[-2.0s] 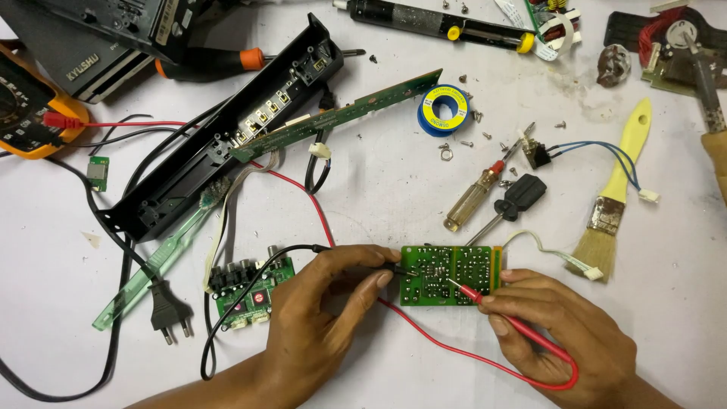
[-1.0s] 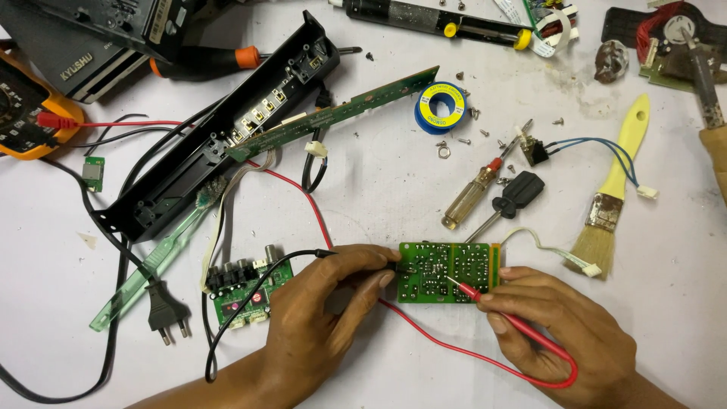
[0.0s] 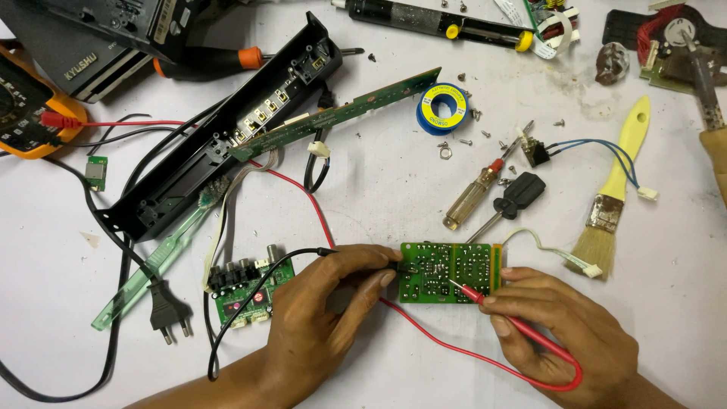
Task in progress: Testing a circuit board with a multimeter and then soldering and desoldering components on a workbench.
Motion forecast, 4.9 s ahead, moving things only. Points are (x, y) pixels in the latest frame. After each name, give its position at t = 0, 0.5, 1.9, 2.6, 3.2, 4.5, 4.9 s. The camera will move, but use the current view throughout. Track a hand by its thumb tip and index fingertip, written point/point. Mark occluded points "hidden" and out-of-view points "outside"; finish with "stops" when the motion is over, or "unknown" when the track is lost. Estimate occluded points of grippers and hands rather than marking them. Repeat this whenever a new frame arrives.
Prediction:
right hand: (498, 319)/(494, 301) (490, 318)/(488, 300) (487, 320)/(484, 311) stops

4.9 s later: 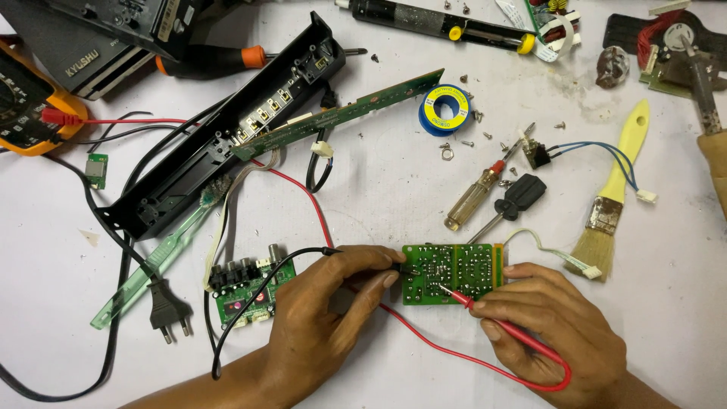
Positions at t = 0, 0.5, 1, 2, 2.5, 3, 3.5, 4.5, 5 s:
red multimeter probe: (483, 311) (486, 309) (487, 309) (489, 291) (483, 283) (483, 290) (483, 289) stops
black multimeter probe: (370, 261) (365, 256) (372, 251) stops
left hand: (390, 276)/(391, 262) (384, 272)/(382, 254) (394, 267)/(395, 252) (396, 267)/(399, 248) (385, 263)/(385, 244) stops
right hand: (483, 321)/(483, 308) (487, 322)/(488, 307) (487, 324)/(488, 307) (488, 301)/(491, 284) (481, 295)/(482, 276) (481, 296)/(481, 286) (481, 294)/(482, 284) (478, 292)/(481, 283) (481, 288)/(479, 276)

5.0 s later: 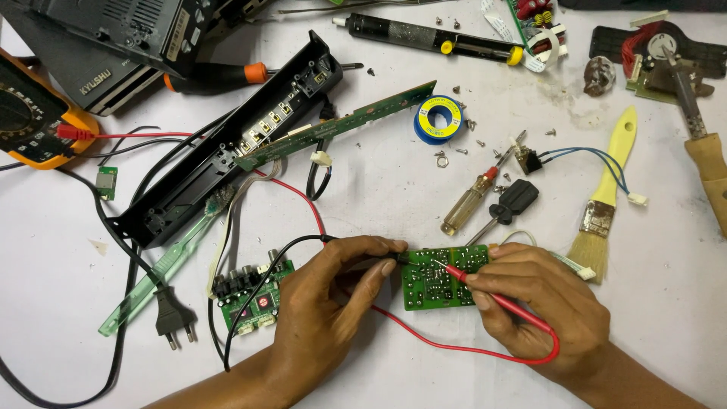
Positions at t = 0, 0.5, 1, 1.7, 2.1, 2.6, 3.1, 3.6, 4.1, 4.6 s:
red multimeter probe: (477, 287) (477, 288) (484, 290) (486, 290) (484, 290) (485, 291) (484, 291) (482, 303) (469, 314) (485, 296)
black multimeter probe: (370, 251) (369, 251) (370, 251) (371, 250) (371, 252) (367, 252) (367, 252) (369, 269) (378, 284) (368, 266)
left hand: (387, 267)/(387, 249) (387, 267)/(389, 248) (386, 267)/(388, 248) (386, 267)/(388, 248) (387, 268)/(390, 249) (382, 269)/(385, 252) (381, 269)/(386, 252) (394, 285)/(390, 274) (401, 296)/(403, 285) (388, 279)/(388, 270)
right hand: (476, 291)/(474, 279) (473, 293)/(477, 282) (481, 291)/(484, 286) (483, 293)/(485, 284) (483, 291)/(484, 286) (483, 293)/(484, 286) (483, 293)/(484, 287) (481, 313)/(485, 298) (466, 321)/(466, 312) (484, 306)/(489, 292)

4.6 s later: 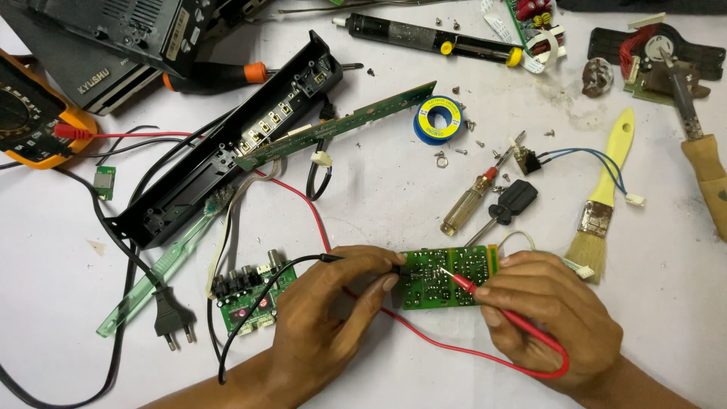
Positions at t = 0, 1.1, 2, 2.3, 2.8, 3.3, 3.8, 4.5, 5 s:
green power supply circuit board: (450, 277) (451, 278) (455, 297) (457, 314) (458, 310) (455, 271) (450, 273) stops
red multimeter probe: (484, 295) (527, 255) (521, 273) (525, 311) (551, 299) (506, 256) (491, 258) (491, 262) (512, 288)
black multimeter probe: (368, 266) (365, 247) (372, 275) (367, 271) (365, 266) (362, 256) (375, 283) (374, 286) (369, 284)
left hand: (388, 279)/(387, 270) (383, 268)/(379, 240) (400, 298)/(391, 267) (388, 290)/(385, 262) (379, 281)/(378, 256) (379, 286)/(380, 249) (396, 303)/(397, 281) (390, 303)/(394, 288) (386, 301)/(389, 285)
right hand: (483, 305)/(488, 292) (502, 318)/(493, 263) (472, 307)/(481, 279) (496, 330)/(486, 318) (491, 318)/(499, 308) (463, 304)/(473, 260) (471, 295)/(466, 259) (468, 300)/(466, 264) (510, 327)/(494, 281)

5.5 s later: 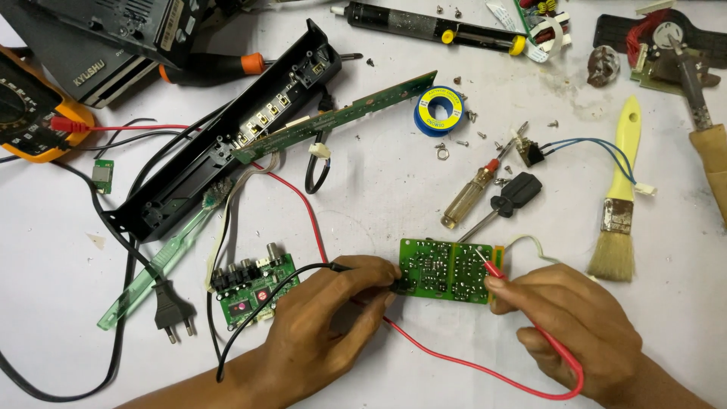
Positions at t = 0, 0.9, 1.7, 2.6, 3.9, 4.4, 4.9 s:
red multimeter probe: (507, 286) (487, 306) (482, 315) (478, 313) (486, 306) stops
right hand: (529, 336)/(499, 278) (512, 343)/(491, 307) (503, 333)/(488, 314) (496, 329)/(482, 311) (506, 324)/(495, 307) stops

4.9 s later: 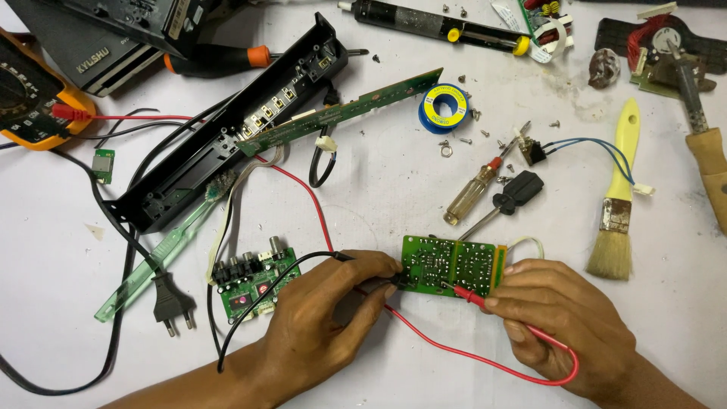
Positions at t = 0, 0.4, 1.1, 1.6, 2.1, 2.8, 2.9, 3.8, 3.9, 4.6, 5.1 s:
red multimeter probe: (488, 304) (493, 304) (479, 302) (478, 299) (479, 300) (476, 300) (475, 299) (473, 299) (473, 299) (477, 304) (475, 305)
right hand: (510, 319)/(498, 304) (514, 318)/(502, 302) (495, 320)/(484, 302) (494, 317)/(484, 299) (496, 319)/(483, 301) (492, 318)/(479, 299) stops

